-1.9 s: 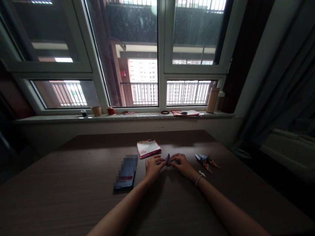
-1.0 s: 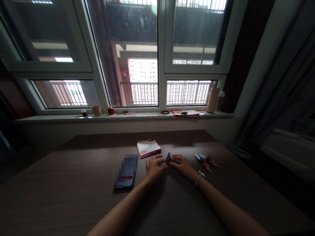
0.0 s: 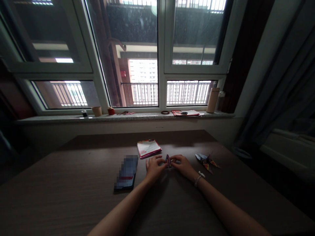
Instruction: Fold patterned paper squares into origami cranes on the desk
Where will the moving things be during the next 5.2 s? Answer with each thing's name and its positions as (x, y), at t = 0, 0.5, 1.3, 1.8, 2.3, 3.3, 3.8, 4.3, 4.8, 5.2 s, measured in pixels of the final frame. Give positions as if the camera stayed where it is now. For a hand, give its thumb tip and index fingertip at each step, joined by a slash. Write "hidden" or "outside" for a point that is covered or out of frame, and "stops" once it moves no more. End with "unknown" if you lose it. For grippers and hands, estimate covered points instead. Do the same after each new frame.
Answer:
left hand: (167, 163)/(166, 162) (167, 164)/(167, 165) (168, 168)/(169, 166) (168, 168)/(168, 163) (168, 168)/(167, 161) (167, 171)/(169, 167) (168, 170)/(166, 162) stops

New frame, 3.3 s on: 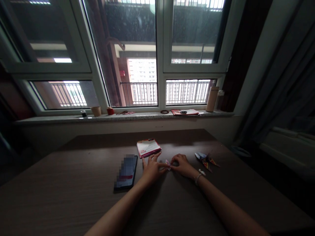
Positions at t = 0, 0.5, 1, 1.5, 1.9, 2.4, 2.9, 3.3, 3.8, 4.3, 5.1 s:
left hand: (167, 170)/(169, 166) (168, 169)/(166, 162) (167, 167)/(166, 159) (168, 167)/(166, 159) (168, 167)/(166, 159) (168, 168)/(165, 159) (167, 165)/(166, 161) (166, 163)/(166, 159) (166, 164)/(165, 159) (166, 164)/(165, 158) (165, 163)/(166, 162)

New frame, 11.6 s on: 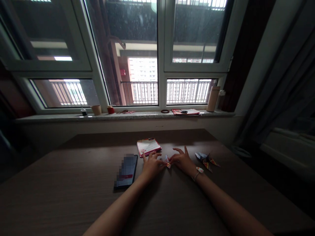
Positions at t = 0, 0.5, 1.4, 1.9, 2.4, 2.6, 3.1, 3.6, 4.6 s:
partly folded patterned paper crane: (168, 162) (168, 162) (168, 164) (169, 163) (168, 162) (168, 163) (168, 163) (168, 162) (172, 155)
right hand: (172, 162)/(169, 165) (171, 163)/(168, 163) (170, 163)/(171, 163) (171, 162)/(171, 162) (171, 163)/(170, 162) (171, 164)/(169, 163) (170, 162)/(170, 163) (170, 163)/(171, 158) (175, 155)/(173, 153)

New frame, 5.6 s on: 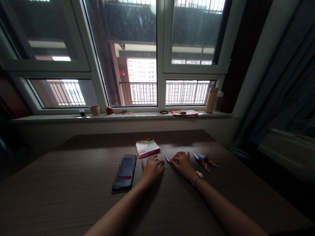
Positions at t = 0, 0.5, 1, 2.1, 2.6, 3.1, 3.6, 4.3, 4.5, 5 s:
partly folded patterned paper crane: (168, 159) (167, 164) (168, 164) (168, 164) stops
left hand: (163, 167)/(164, 162) (164, 165)/(166, 163) (165, 164)/(165, 161) (165, 165)/(165, 164) (165, 166)/(166, 165) stops

